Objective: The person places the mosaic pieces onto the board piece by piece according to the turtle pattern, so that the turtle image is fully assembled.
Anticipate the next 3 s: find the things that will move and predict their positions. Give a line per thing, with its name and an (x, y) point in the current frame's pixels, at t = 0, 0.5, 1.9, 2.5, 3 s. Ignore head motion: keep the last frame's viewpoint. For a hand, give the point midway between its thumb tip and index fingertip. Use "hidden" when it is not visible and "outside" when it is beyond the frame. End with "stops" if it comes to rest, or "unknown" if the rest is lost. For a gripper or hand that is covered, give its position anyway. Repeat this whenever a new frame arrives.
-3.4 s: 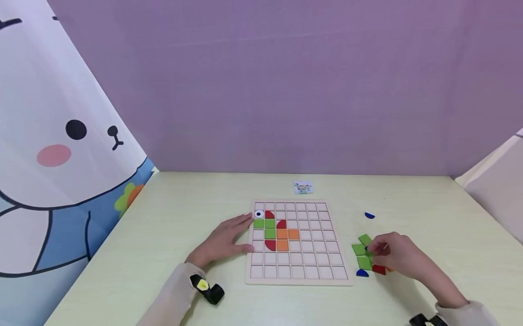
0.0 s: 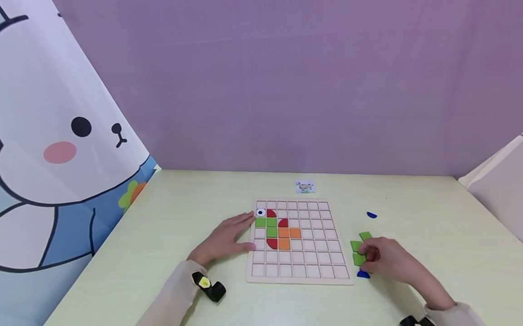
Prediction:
green square tile: (359, 259) (356, 259) (355, 263) (338, 246) (310, 226)
right hand: (358, 264) (352, 263) (354, 267) (336, 246) (309, 225)

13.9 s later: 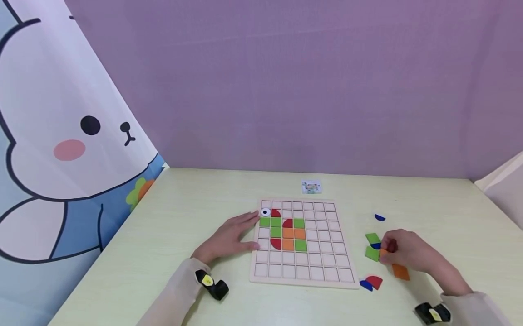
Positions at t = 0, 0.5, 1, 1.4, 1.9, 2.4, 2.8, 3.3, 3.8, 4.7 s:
orange square tile: (384, 254) (375, 246) (345, 233) (326, 226) (315, 223) (310, 223) stops
right hand: (381, 256) (373, 246) (344, 232) (325, 225) (314, 222) (309, 221) (307, 224) (308, 225) (329, 227) (363, 252)

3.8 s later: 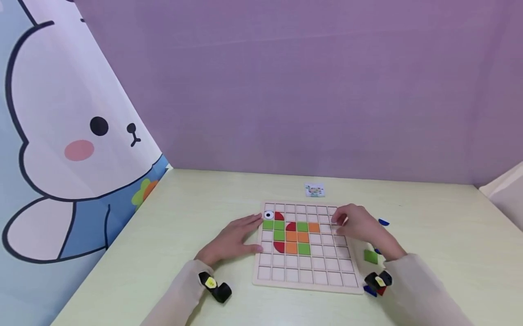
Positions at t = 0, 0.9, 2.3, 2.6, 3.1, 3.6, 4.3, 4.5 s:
green square tile: (371, 257) (369, 255) (344, 242) (330, 240) (319, 237) (316, 238) stops
right hand: (333, 230) (368, 255) (343, 242) (329, 239) (318, 235) (315, 235) stops

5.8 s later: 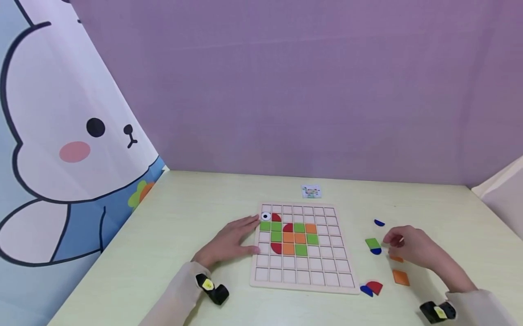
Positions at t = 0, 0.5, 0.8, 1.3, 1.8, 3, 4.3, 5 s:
orange square tile: (396, 258) (395, 254) (393, 253) (385, 255) (381, 251) (325, 245) (314, 251) (313, 254)
right hand: (385, 249) (394, 256) (392, 255) (384, 257) (379, 253) (323, 244) (311, 250) (340, 247)

